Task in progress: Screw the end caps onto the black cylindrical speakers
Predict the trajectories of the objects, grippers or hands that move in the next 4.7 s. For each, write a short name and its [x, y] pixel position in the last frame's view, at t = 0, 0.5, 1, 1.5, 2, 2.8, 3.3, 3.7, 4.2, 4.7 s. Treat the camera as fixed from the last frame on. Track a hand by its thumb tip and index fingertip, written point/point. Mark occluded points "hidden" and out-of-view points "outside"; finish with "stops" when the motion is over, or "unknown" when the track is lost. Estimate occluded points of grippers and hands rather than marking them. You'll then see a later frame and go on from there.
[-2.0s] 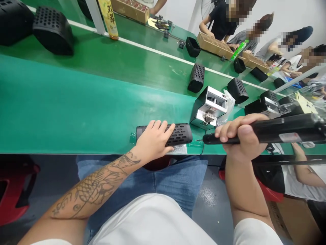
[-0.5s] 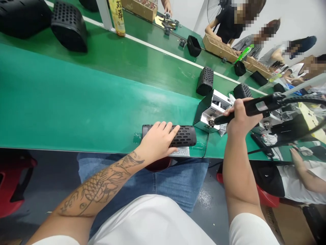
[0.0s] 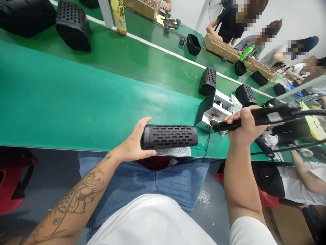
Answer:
black electric screwdriver: [255, 118] [224, 136] [213, 137] [225, 128] [244, 112] [278, 137] [203, 145] [193, 140] [189, 143] [217, 155]
black cylindrical speaker: [170, 137] [169, 137] [169, 136] [170, 138] [175, 140] [175, 140] [167, 141] [165, 141] [163, 142] [173, 135]
left hand: [156, 151]/[151, 118] [157, 150]/[153, 121] [159, 151]/[154, 120] [159, 151]/[153, 121] [158, 155]/[158, 124] [159, 154]/[158, 125] [162, 156]/[161, 126] [163, 156]/[162, 127] [163, 157]/[163, 128] [159, 150]/[157, 123]
right hand: [243, 106]/[244, 112] [191, 133]/[199, 133] [177, 144]/[188, 140] [194, 131]/[198, 128] [233, 102]/[234, 110] [261, 123]/[256, 126] [166, 148]/[176, 139] [151, 150]/[170, 138] [148, 169]/[165, 154] [219, 175]/[211, 157]

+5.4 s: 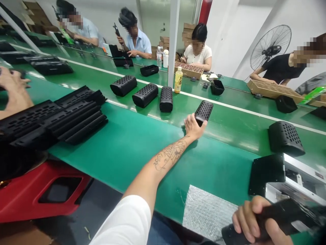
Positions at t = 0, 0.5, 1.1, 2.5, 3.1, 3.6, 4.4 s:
black electric screwdriver: [278, 222] outside outside hidden outside hidden outside
black cylindrical speaker: [204, 112] [234, 152] stops
black cylindrical speaker: [166, 99] [169, 97] [218, 220] [232, 240] [232, 237] [229, 230] [225, 235]
left hand: [202, 120]/[191, 110] [173, 106]/[160, 102] [181, 209]/[183, 175] [194, 229]/[197, 187] [197, 225]/[197, 188] [197, 225]/[196, 185] [200, 230]/[200, 188]
right hand: [270, 217]/[254, 215] [316, 243]/[306, 238] outside outside outside outside outside

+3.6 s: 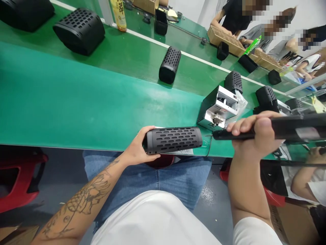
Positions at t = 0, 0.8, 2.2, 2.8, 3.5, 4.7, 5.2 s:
black electric screwdriver: [273, 129] [222, 149] [266, 125] [191, 142] [176, 151] [275, 144] [246, 137]
black cylindrical speaker: [173, 140] [172, 141] [174, 139] [164, 142] [160, 141] [170, 132] [171, 132]
left hand: [158, 154]/[154, 127] [160, 155]/[157, 128] [160, 154]/[156, 128] [163, 156]/[159, 127] [164, 154]/[158, 127] [180, 146]/[184, 123] [181, 145]/[184, 122]
right hand: [257, 118]/[254, 121] [189, 146]/[200, 149] [250, 111]/[253, 114] [149, 151]/[169, 139] [130, 181]/[157, 157] [255, 138]/[250, 136] [221, 131]/[225, 135]

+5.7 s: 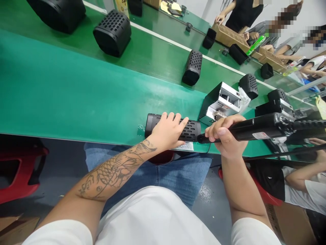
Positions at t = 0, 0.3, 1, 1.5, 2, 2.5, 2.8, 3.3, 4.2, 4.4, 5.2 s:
black electric screwdriver: [244, 130] [242, 129] [262, 121] [259, 107] [243, 133] [222, 130] [219, 132] [261, 100] [213, 133] [194, 128] [176, 133]
black cylindrical speaker: [173, 128] [173, 128] [173, 129] [175, 130] [174, 131] [172, 132] [172, 132] [174, 131] [165, 133] [160, 133] [157, 133]
left hand: [183, 141]/[185, 118] [183, 140]/[186, 118] [184, 140]/[184, 116] [163, 143]/[159, 113] [159, 145]/[155, 117] [160, 146]/[156, 116] [160, 146]/[156, 116] [159, 145]/[156, 119] [163, 147]/[158, 119] [163, 147]/[159, 119] [164, 146]/[161, 119]
right hand: [215, 128]/[222, 132] [213, 130]/[219, 130] [246, 112]/[242, 113] [250, 94]/[248, 103] [216, 138]/[216, 133] [185, 137]/[198, 136] [180, 144]/[193, 138] [249, 88]/[248, 98] [176, 149]/[181, 128] [155, 137]/[167, 125] [124, 172]/[155, 140]

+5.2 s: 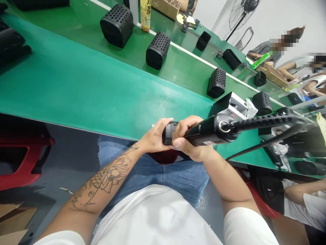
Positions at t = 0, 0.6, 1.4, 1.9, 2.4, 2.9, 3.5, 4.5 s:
black electric screwdriver: [204, 132] [266, 113] [255, 129] [289, 138] [287, 155] [267, 151] [259, 151] [292, 138]
black cylindrical speaker: [172, 133] [188, 98] [208, 74] stops
black cylindrical speaker: [158, 50] [158, 50] [166, 48] [178, 87] [198, 133] stops
left hand: [174, 146]/[174, 120] [173, 114]/[165, 92] [174, 68]/[158, 48] [159, 105]/[152, 80] [166, 146]/[170, 123] stops
right hand: [165, 158]/[179, 137] [258, 100]/[256, 108] [249, 122]/[249, 124] [278, 136]/[270, 135] [265, 150]/[264, 149] [240, 143]/[244, 149] [231, 150]/[237, 153] [276, 126]/[270, 129]

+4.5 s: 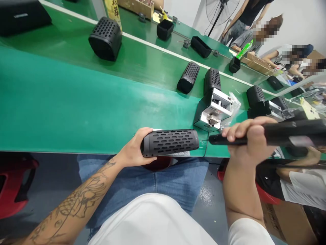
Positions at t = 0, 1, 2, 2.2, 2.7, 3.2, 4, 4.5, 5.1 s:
black electric screwdriver: [267, 135] [216, 152] [244, 112] [246, 115] [195, 163] [185, 151] [250, 118] [243, 112] [249, 142]
black cylindrical speaker: [170, 142] [166, 144] [171, 141] [169, 143] [162, 145] [152, 147] [163, 149] [174, 151] [170, 137]
left hand: [154, 156]/[153, 130] [156, 156]/[156, 130] [156, 154]/[155, 129] [156, 154]/[155, 129] [159, 157]/[157, 129] [161, 157]/[159, 130] [161, 174]/[149, 161] [168, 158]/[186, 145] [170, 148]/[178, 128]
right hand: [249, 124]/[247, 126] [179, 157]/[195, 154] [238, 100]/[235, 106] [243, 102]/[240, 110] [162, 170]/[172, 159] [141, 163]/[161, 154] [230, 106]/[230, 111] [235, 101]/[235, 107] [228, 138]/[228, 138]

